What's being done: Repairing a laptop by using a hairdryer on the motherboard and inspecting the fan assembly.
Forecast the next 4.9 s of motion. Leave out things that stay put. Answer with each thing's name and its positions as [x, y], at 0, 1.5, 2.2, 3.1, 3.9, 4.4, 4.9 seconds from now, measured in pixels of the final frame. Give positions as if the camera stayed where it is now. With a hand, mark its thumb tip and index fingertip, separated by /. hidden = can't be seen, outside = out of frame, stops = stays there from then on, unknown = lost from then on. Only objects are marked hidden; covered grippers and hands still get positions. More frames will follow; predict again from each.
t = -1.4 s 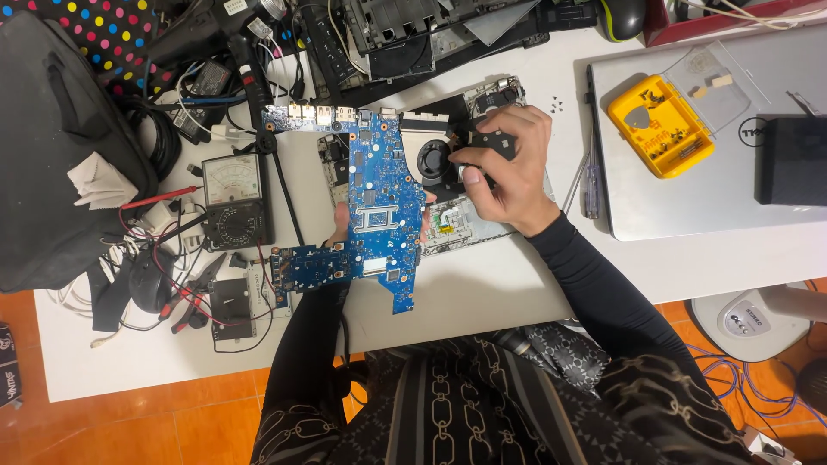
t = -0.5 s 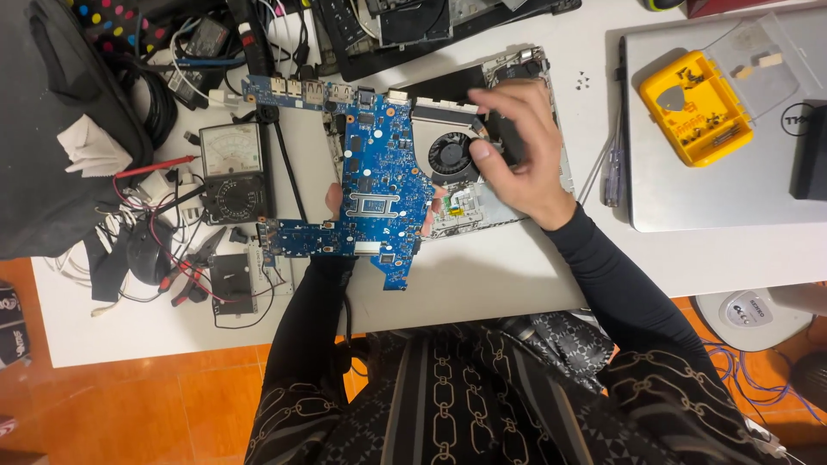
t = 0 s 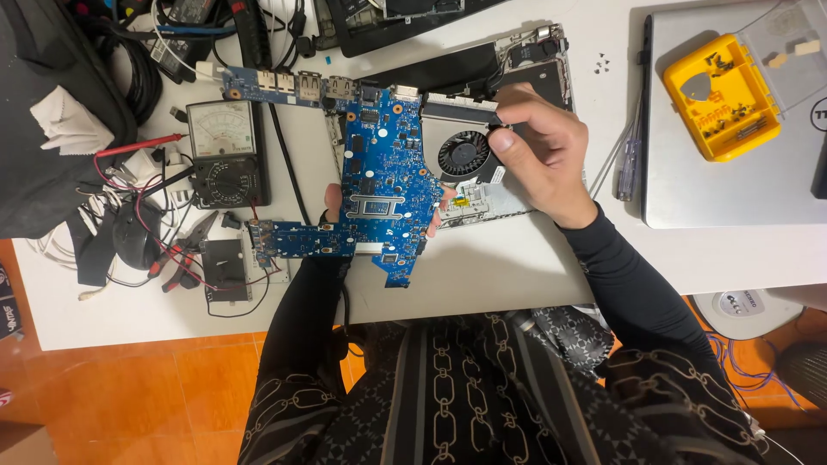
blue laptop motherboard with cooling fan: [381, 183] [379, 188] [400, 214] [420, 187] [391, 207] [392, 188] [465, 175]
left hand: [321, 185]/[430, 164] [316, 187]/[423, 176] [330, 172]/[447, 175] [294, 217]/[381, 197] [332, 204]/[458, 170] [378, 234]/[447, 139] [466, 212]/[429, 124]
right hand: [490, 138]/[491, 130] [515, 154]/[488, 138] [542, 231]/[506, 184] [578, 249]/[552, 183] [547, 153]/[511, 128] [530, 151]/[519, 90] [556, 157]/[528, 167]

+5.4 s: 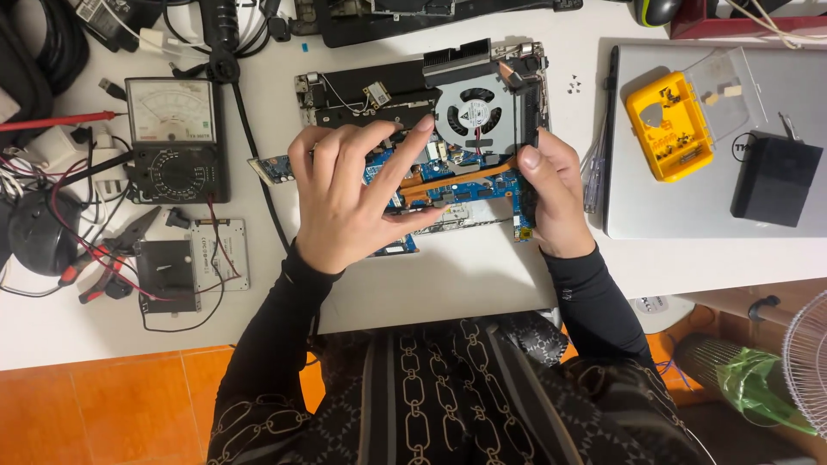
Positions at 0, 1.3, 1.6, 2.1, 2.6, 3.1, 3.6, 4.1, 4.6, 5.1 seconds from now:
blue laptop motherboard with cooling fan: [433, 174] [404, 187] [399, 207] [388, 216] [376, 237] [375, 230] [377, 225] [370, 227] [369, 232] [368, 222]
left hand: [438, 205]/[419, 132] [413, 189]/[395, 178] [428, 227]/[389, 145] [351, 261]/[452, 160] [304, 234]/[437, 183] [298, 222]/[417, 178] [301, 213]/[423, 180] [306, 214]/[426, 191] [325, 202]/[431, 187] [303, 219]/[425, 193]
right hand: [525, 151]/[496, 142] [452, 285]/[453, 251] [452, 317]/[432, 237] [504, 155]/[509, 70] [484, 222]/[484, 105] [480, 230]/[489, 112] [487, 233]/[500, 127] [485, 231]/[499, 123] [484, 233]/[499, 129] [489, 221]/[500, 108]

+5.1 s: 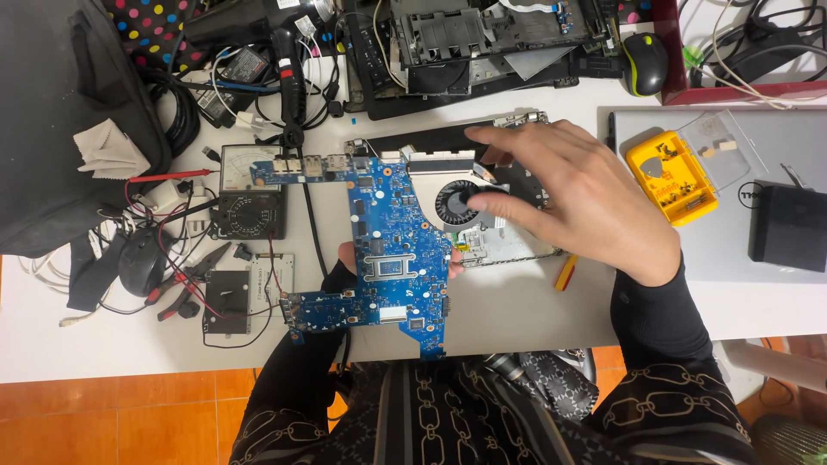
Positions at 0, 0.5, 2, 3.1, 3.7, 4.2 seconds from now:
left hand: [339, 236]/[439, 223] [356, 241]/[449, 224] [358, 242]/[446, 215] [357, 248]/[448, 212] stops
right hand: [473, 214]/[474, 133] [477, 200]/[473, 155] [485, 190]/[477, 146] stops

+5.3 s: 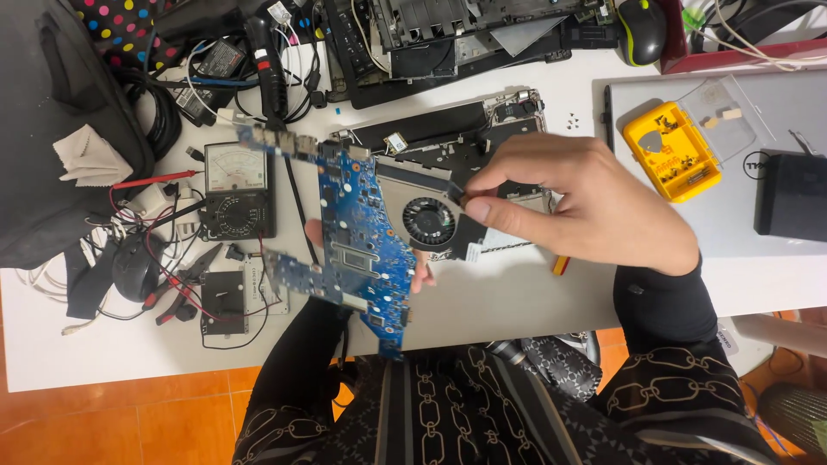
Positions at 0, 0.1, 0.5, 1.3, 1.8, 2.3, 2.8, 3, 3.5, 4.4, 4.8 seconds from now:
blue laptop motherboard with cooling fan: [360, 236] [354, 235] [348, 232] [350, 226] [359, 215] [369, 209] [374, 210] stops
left hand: [304, 218]/[406, 212] [301, 213]/[392, 203] [307, 206]/[377, 223] [289, 207]/[377, 220] [305, 200]/[395, 191] [313, 205]/[409, 177] [320, 208]/[412, 181] [321, 207]/[415, 174] [321, 210]/[415, 177] [333, 207]/[423, 188] [337, 207]/[423, 188]
right hand: [479, 213]/[475, 195] [469, 221]/[462, 203] [451, 246]/[441, 232] [471, 174]/[463, 157] [463, 190]/[464, 172] [449, 208]/[459, 178] [451, 208]/[453, 179] stops

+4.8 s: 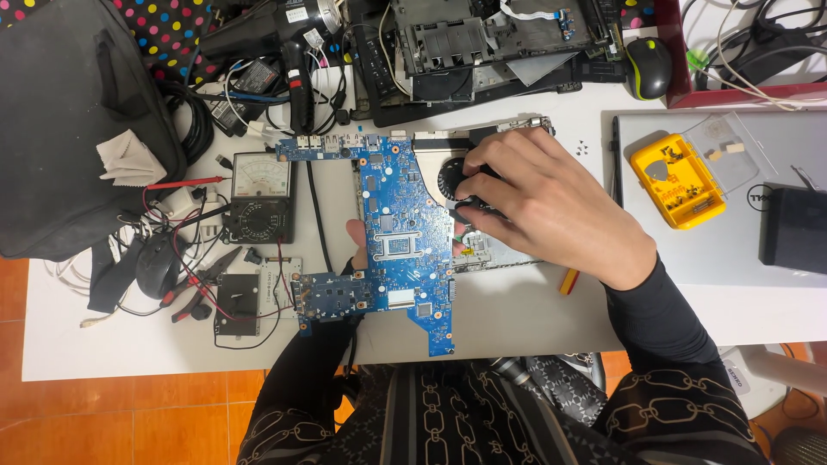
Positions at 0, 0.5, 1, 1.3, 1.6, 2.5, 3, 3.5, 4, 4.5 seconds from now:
blue laptop motherboard with cooling fan: [398, 222] [398, 224] [403, 224] [404, 226] [399, 221] [387, 215] [381, 222] [384, 219] [409, 174] [435, 169]
left hand: [356, 218]/[438, 205] [348, 221]/[435, 199] [351, 224]/[440, 190] [358, 222]/[444, 192] [360, 215]/[439, 191] [327, 214]/[417, 189] [327, 220]/[423, 199] [331, 216]/[425, 195] [364, 178]/[442, 158] [379, 158]/[413, 150]
right hand: [465, 219]/[468, 193] [463, 220]/[467, 193] [462, 216]/[468, 192] [462, 217]/[468, 191] [461, 215]/[465, 192] [467, 202]/[472, 160] [466, 202]/[473, 135] [467, 197]/[475, 136] [497, 187]/[489, 172] [487, 204]/[469, 205]

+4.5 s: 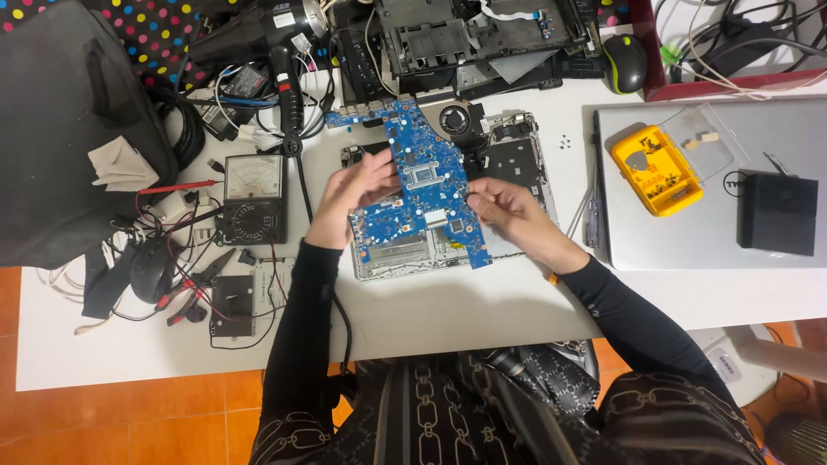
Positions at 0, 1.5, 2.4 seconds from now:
blue laptop motherboard with cooling fan: [419, 168] [421, 184] [423, 183]
left hand: [364, 157]/[398, 151] [330, 153]/[372, 172] [314, 150]/[352, 173]

